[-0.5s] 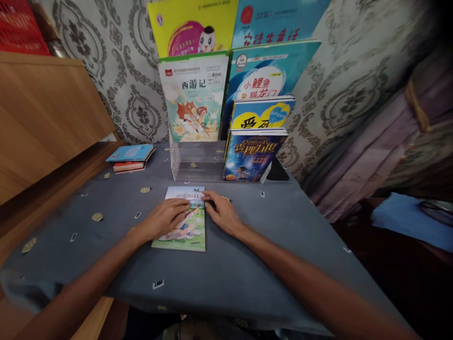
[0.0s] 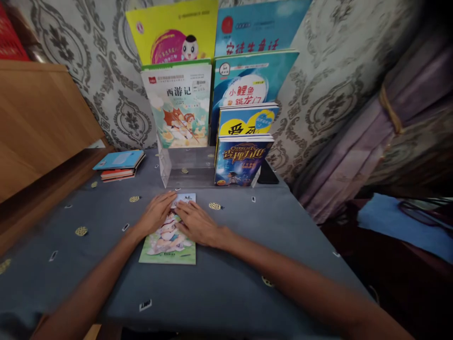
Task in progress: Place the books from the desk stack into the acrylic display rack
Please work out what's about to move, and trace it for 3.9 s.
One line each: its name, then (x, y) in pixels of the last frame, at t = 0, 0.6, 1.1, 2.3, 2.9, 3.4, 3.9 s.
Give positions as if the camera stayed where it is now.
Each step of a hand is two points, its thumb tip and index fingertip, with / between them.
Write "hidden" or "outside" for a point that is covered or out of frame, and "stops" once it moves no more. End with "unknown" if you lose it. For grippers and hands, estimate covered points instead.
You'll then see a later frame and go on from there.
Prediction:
green book with boy playing guitar on the cover: (171, 229) (171, 229) (171, 229) (169, 217) (170, 218) (170, 219) (168, 213)
left hand: (170, 205)/(178, 197) (170, 204)/(177, 196) (169, 204)/(174, 196) (157, 194)/(159, 192) (163, 200)/(163, 194) unknown
right hand: (175, 223)/(171, 211) (191, 226)/(191, 207) (185, 269)/(188, 234) (189, 222)/(187, 206) (189, 222)/(187, 206) (191, 221)/(186, 203) (184, 208)/(181, 202)

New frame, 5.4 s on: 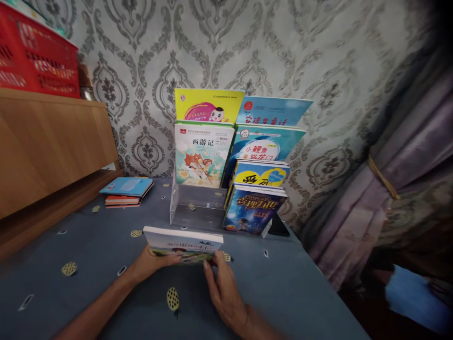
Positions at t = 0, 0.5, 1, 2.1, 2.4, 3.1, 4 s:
green book with boy playing guitar on the cover: (183, 246) (188, 244) (183, 245) (191, 171) (196, 171) (190, 178) (195, 177)
left hand: (180, 257)/(181, 245) (180, 260)/(183, 245) (156, 260)/(160, 249) (177, 177)/(177, 170) (178, 174)/(180, 171) (173, 180)/(173, 174) (174, 181)/(173, 179)
right hand: (206, 270)/(205, 250) (204, 265)/(201, 254) (205, 260)/(199, 251) (214, 188)/(211, 177) (216, 187)/(214, 176) (211, 188)/(207, 185) (206, 195)/(211, 180)

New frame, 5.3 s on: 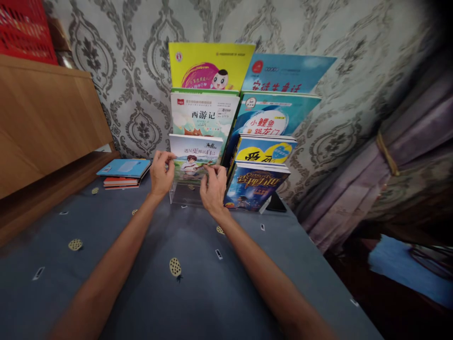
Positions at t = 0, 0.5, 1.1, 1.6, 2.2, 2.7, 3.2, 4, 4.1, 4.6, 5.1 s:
light blue book with girl in overalls on the cover: (125, 168) (125, 168) (125, 168) (124, 167) (123, 171) (129, 202) (136, 207) (165, 245) (176, 247) (181, 248) (181, 249)
left hand: (170, 162)/(176, 160) (168, 163)/(172, 163) (151, 173)/(153, 165) (141, 179)/(137, 173) (132, 183)/(133, 181) (133, 224)/(136, 219) (122, 196)/(123, 191) (143, 233)/(143, 230) (150, 238)/(150, 237) (150, 244)/(156, 230) (152, 242)/(157, 228)
right hand: (206, 176)/(201, 166) (203, 178)/(196, 169) (180, 205)/(169, 202) (175, 212)/(169, 214) (176, 212)/(168, 213) (176, 212)/(168, 213) (176, 213)/(168, 213) (174, 229)/(172, 227) (174, 235)/(173, 229) (162, 252)/(160, 239) (165, 256)/(169, 230)

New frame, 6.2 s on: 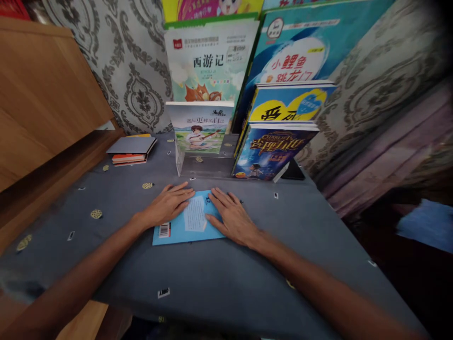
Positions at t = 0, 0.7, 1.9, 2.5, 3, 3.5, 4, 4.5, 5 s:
light blue book with girl in overalls on the cover: (190, 216) (192, 216) (186, 200) (188, 198) (187, 198) stops
left hand: (188, 202)/(196, 194) (149, 214)/(163, 205) (158, 221)/(167, 208) (193, 204)/(196, 186) (213, 200)/(219, 185) (211, 232)/(224, 218) (185, 235)/(200, 219) (153, 230)/(167, 217) (154, 228)/(168, 216)
right hand: (206, 214)/(206, 195) (208, 214)/(205, 196) (200, 198)/(200, 185) (215, 181)/(208, 174) (218, 176)/(212, 171) (214, 183)/(208, 176) (208, 194)/(201, 188) (207, 195)/(200, 188) (169, 208)/(163, 197)

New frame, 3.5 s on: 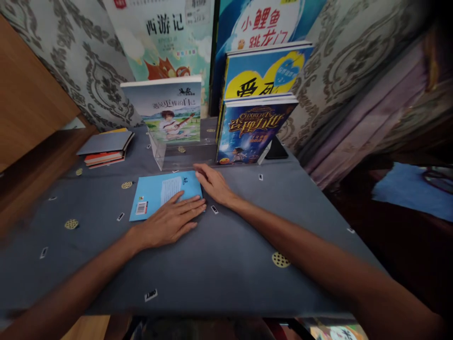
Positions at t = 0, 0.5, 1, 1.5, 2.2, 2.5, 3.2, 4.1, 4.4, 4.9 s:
light blue book with girl in overalls on the cover: (167, 195) (168, 194) (168, 196) (165, 195) (167, 195) (167, 195) (168, 197) (172, 242) (169, 266) (158, 258)
left hand: (196, 225)/(209, 209) (169, 233)/(183, 214) (135, 233)/(148, 217) (135, 231)/(149, 216) (146, 211)/(151, 198) (147, 191)/(149, 182) (173, 219)/(175, 197) (155, 318)/(173, 242) (145, 314)/(170, 271) (121, 301)/(151, 251)
right hand: (196, 174)/(190, 167) (192, 186)/(185, 180) (191, 187)/(184, 181) (151, 207)/(145, 196) (176, 197)/(178, 179) (177, 196)/(180, 178) (181, 190)/(182, 175) (200, 295)/(191, 256) (214, 306)/(190, 296) (194, 282)/(179, 254)

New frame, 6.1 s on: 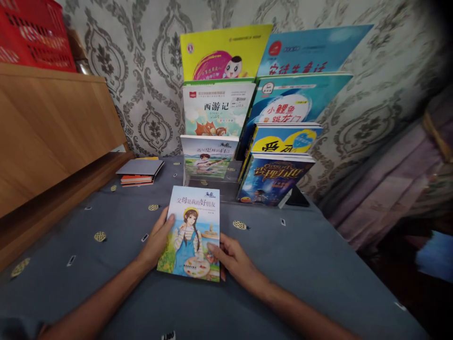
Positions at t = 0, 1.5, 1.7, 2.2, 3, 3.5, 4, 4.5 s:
left hand: (174, 213)/(177, 204) (183, 222)/(186, 211) (184, 219)/(187, 210) (182, 218)/(187, 210) (181, 218)/(187, 210) (180, 218)/(187, 209) (181, 217)/(187, 209) (184, 231)/(198, 226)
right hand: (206, 245)/(199, 244) (216, 241)/(211, 237) (215, 240)/(211, 236) (215, 239)/(210, 236) (206, 235)/(201, 230) (183, 228)/(182, 214) (210, 224)/(207, 211) (210, 224)/(206, 212)

